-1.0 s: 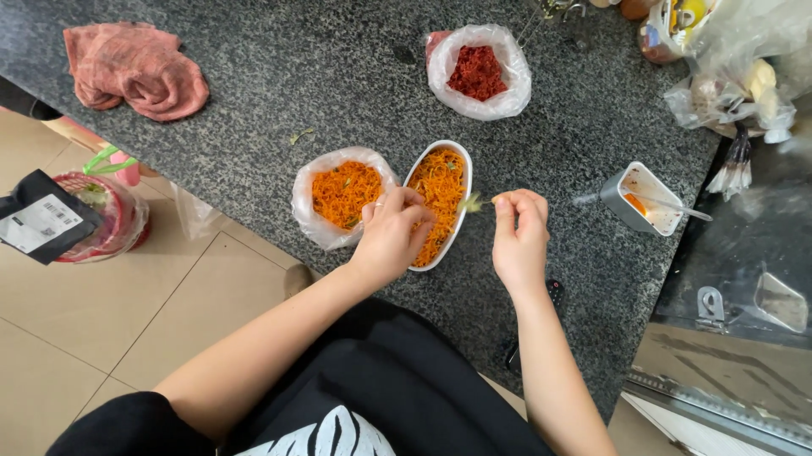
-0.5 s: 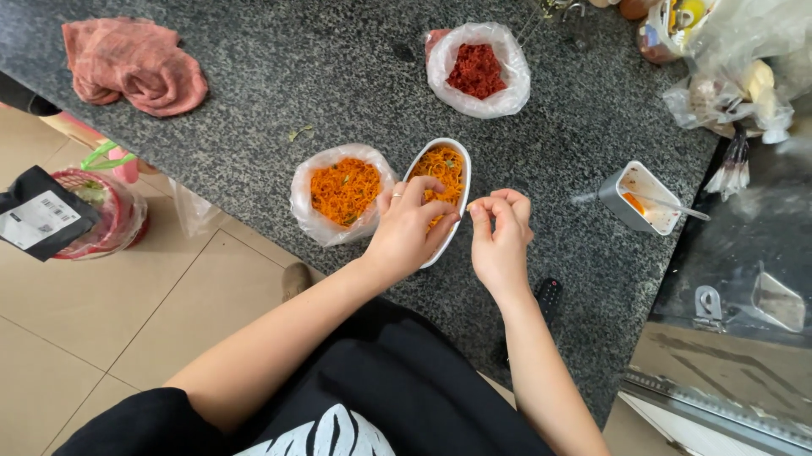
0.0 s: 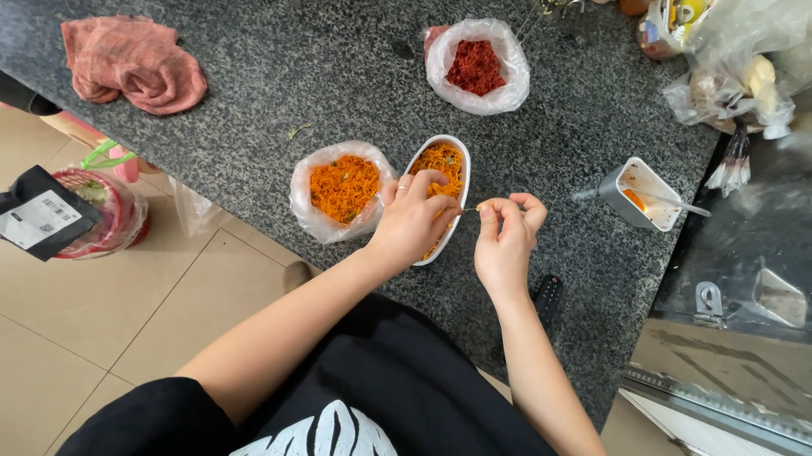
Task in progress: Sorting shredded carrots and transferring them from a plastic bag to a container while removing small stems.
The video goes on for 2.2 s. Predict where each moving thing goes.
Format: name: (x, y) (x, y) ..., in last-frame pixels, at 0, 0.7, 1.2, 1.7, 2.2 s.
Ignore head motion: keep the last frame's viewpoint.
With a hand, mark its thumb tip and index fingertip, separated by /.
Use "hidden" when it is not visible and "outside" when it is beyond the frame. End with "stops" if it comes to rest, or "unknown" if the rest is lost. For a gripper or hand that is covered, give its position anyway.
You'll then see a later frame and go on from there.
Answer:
left hand: (455, 218)/(452, 210) (437, 218)/(433, 212) (437, 222)/(434, 215) (388, 218)/(388, 211) (279, 141)/(287, 136)
right hand: (485, 208)/(486, 209) (494, 209)/(495, 209) (482, 208)/(467, 209) (431, 229)/(434, 225) (429, 229)/(439, 229)

